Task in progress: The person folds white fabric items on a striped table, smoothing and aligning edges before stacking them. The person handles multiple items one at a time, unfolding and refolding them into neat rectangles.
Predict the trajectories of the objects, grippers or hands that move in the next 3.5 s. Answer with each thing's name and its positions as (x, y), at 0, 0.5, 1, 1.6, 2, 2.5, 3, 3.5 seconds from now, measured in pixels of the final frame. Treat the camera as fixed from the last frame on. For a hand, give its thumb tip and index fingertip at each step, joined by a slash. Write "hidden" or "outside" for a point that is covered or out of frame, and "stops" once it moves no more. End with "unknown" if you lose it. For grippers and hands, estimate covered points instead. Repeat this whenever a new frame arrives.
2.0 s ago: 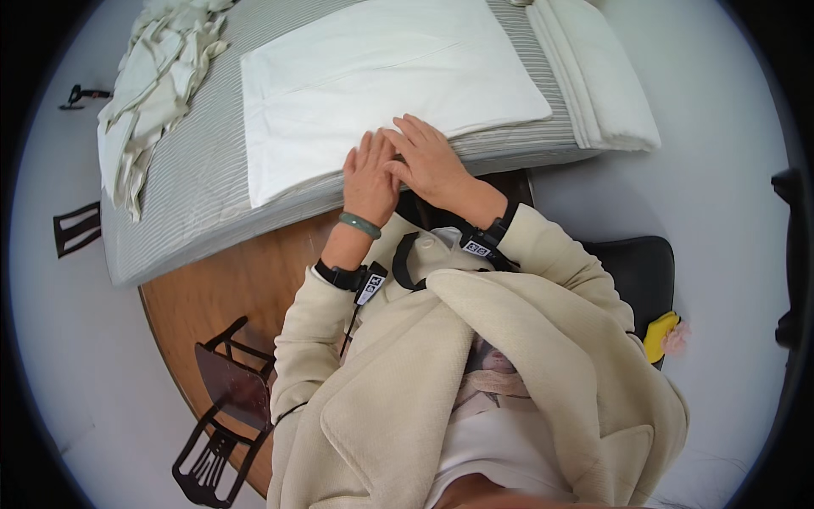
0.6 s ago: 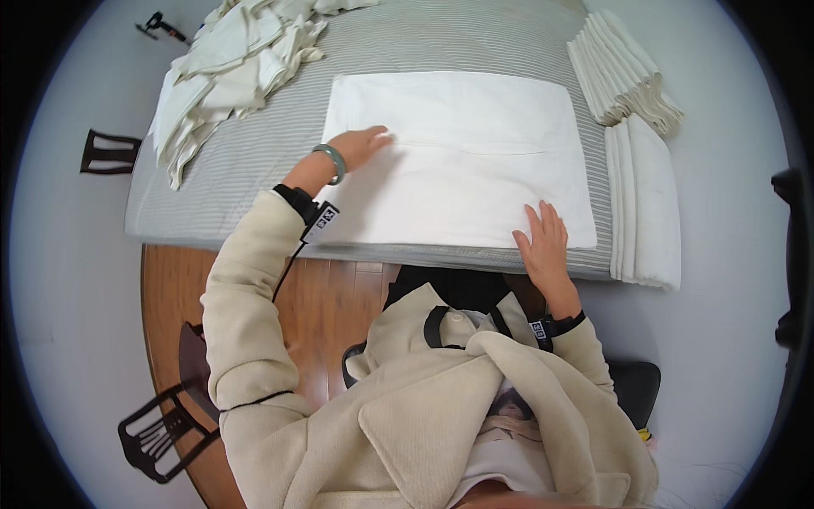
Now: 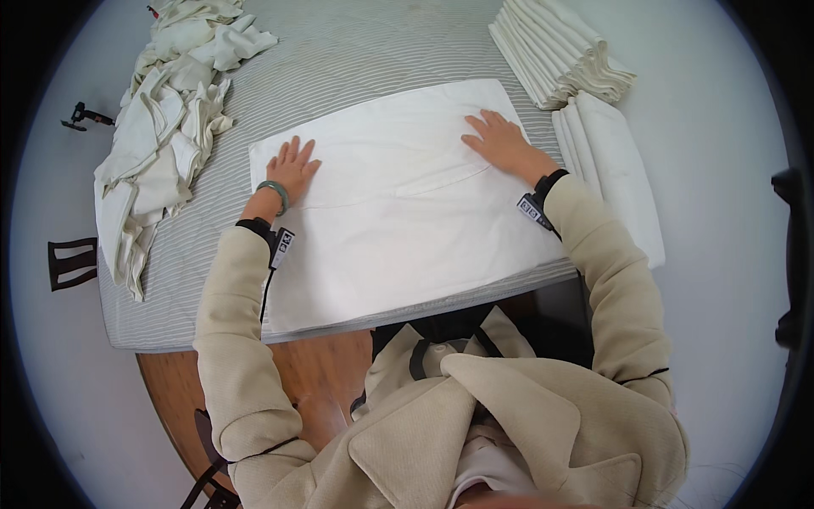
left hand: (315, 164)/(309, 143) (361, 191)/(351, 157) (298, 243)/(280, 219) (282, 298)/(259, 286) (286, 289)/(267, 269) (276, 292)/(268, 272) (264, 292)/(271, 277) (250, 206)/(258, 218)
right hand: (466, 142)/(470, 118) (444, 180)/(445, 143) (513, 199)/(526, 171) (528, 236)/(541, 213) (494, 255)/(502, 228) (309, 327)/(289, 309) (289, 313)/(287, 302) (294, 299)/(296, 291)

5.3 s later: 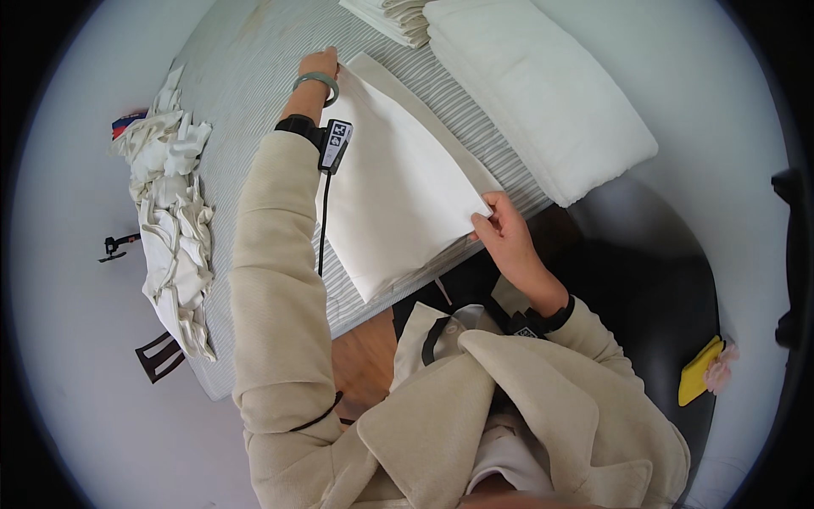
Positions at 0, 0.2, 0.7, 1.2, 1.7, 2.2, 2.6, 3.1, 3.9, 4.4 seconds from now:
white pillowcase: (397, 178) (402, 175) (400, 183) (390, 172) (381, 168) (382, 167) (385, 175) (377, 169) (362, 188) (362, 188)
left hand: (328, 50)/(334, 69) (344, 51)/(348, 67) (357, 54)/(363, 65) (369, 97)/(365, 95) (390, 268)/(382, 261) (375, 273)/(374, 263) (373, 287)/(367, 272) (408, 274)/(385, 256) (375, 307)/(367, 295) (386, 285)/(365, 268)
right hand: (470, 217)/(469, 203) (482, 211)/(484, 188) (488, 206)/(477, 198) (488, 195)/(474, 193) (485, 183)/(473, 178) (488, 174)/(479, 167) (505, 182)/(509, 163) (470, 213)/(476, 184) (447, 255)/(434, 231) (370, 261)/(348, 250)

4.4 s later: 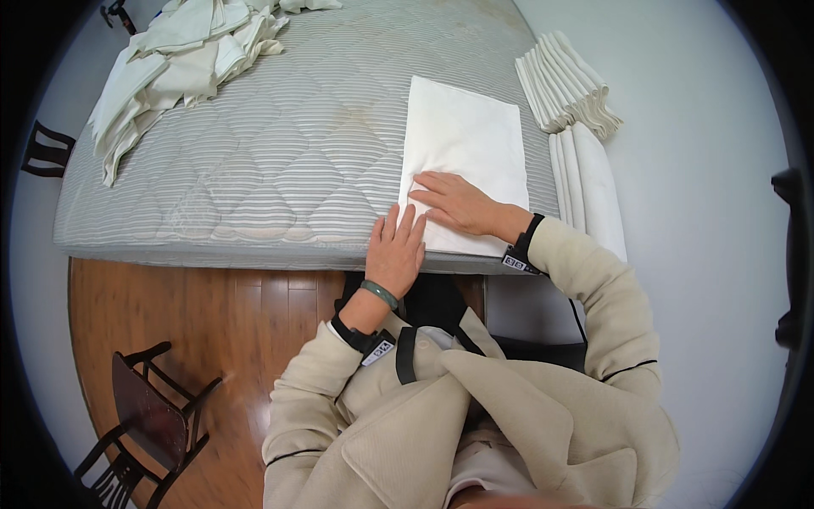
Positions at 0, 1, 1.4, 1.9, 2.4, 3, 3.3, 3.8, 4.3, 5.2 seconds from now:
white pillowcase: (466, 155) (466, 155) (466, 155) (466, 155) (466, 155) (466, 155) (464, 171) (465, 171) (460, 174) (455, 219)
left hand: (421, 244)/(421, 217) (420, 238)/(423, 227) (419, 229)/(421, 225) (443, 206)/(437, 178) (430, 218)/(427, 186) (387, 251)/(399, 218) (385, 237)/(405, 218) (388, 216)/(390, 208) (377, 220)/(382, 216) (351, 269)/(364, 257)
right hand: (431, 215)/(415, 193) (405, 102)/(412, 84) (459, 168)/(460, 145) (453, 214)/(456, 188) (495, 213)/(506, 194) (506, 257)/(518, 238) (513, 260)/(514, 236) (513, 260)/(519, 236) (508, 259)/(513, 240) (529, 275)/(528, 263)

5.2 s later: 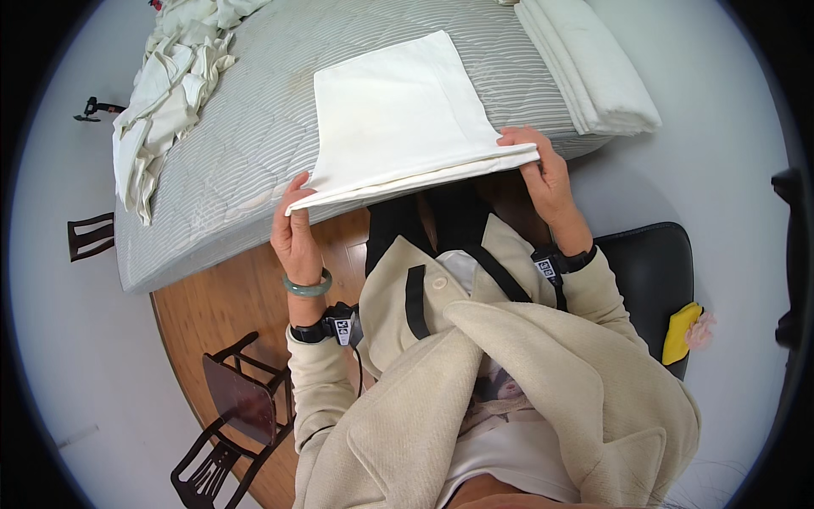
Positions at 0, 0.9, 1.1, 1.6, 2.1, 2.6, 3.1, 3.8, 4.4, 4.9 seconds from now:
white pillowcase: (397, 121) (384, 82) (390, 93) (387, 88) (392, 88) stops
left hand: (297, 204)/(311, 189) (296, 63)/(301, 65) (318, 95)/(315, 96) (323, 111)/(305, 105) (335, 127)/(319, 109) (337, 124)/(324, 109) (328, 128)/(317, 102) (359, 135)/(346, 117) (386, 121)/(378, 102) (361, 106)/(349, 91)
right hand: (519, 153)/(509, 140) (448, 46)/(445, 44) (454, 62)/(462, 54) (452, 65)/(457, 52) (460, 100)/(462, 88) (468, 110)/(471, 101) (476, 108)/(475, 94) (454, 120)/(466, 93) (448, 69)/(455, 49) (429, 114)/(428, 86)

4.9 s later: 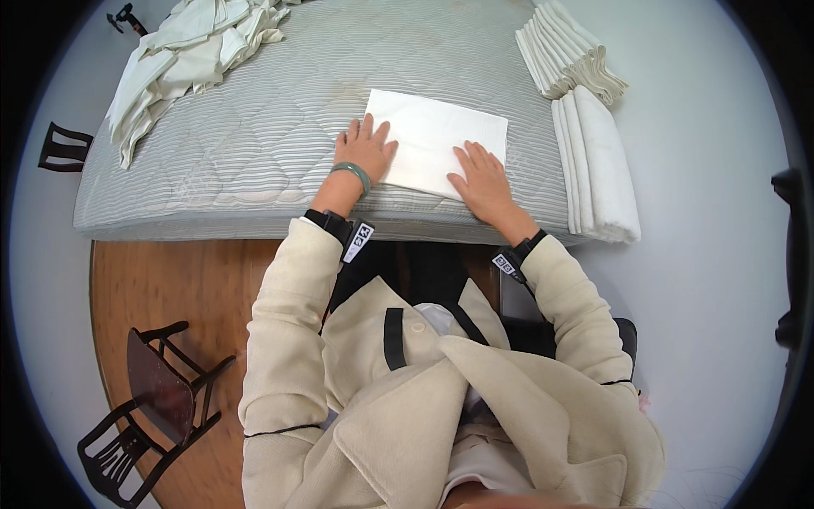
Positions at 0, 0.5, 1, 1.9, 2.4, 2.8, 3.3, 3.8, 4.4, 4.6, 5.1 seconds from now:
white pillowcase: (435, 141) (430, 147) (431, 151) (424, 157) (421, 155) (423, 160) (425, 162) (429, 169) (576, 91) (608, 69) (614, 44)
left hand: (392, 143)/(384, 124) (345, 150)/(343, 155) (355, 153)/(345, 140) (363, 140)/(354, 122) (350, 150)/(333, 132) (348, 139)/(338, 141) (359, 132)/(351, 133) (357, 131)/(355, 132) (519, 7)/(506, 9) outside outside
right hand: (451, 176)/(459, 149) (488, 184)/(498, 163) (486, 195)/(493, 179) (482, 156)/(494, 138) (467, 142)/(474, 130) (480, 152)/(484, 141) (484, 158)/(484, 149) (490, 176)/(484, 171) (625, 134)/(614, 122) (659, 109)/(646, 101) (651, 75)/(643, 74)

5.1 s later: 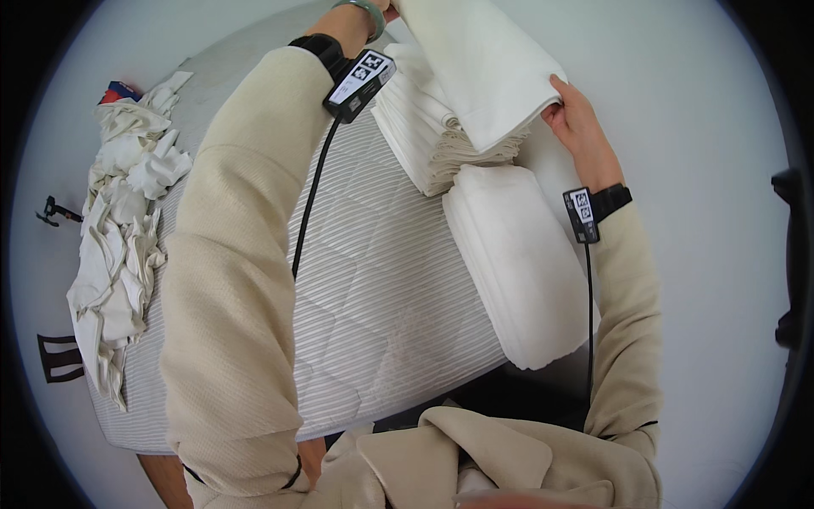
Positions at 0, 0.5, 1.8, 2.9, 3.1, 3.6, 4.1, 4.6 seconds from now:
white pillowcase: (481, 64) (470, 84) (444, 80) stops
left hand: outside (412, 43)/(410, 32) (440, 117)/(439, 93) (396, 54)/(395, 38) (407, 83)/(415, 68) (415, 164)/(407, 141) (388, 341)/(382, 311) (373, 370)/(357, 344)
right hand: (550, 75)/(539, 75) (521, 83)/(515, 84) (467, 112)/(469, 106) (452, 125)/(455, 108) (437, 139)/(441, 104) (446, 148)/(466, 111) (443, 145)/(446, 105) (378, 303)/(378, 275)

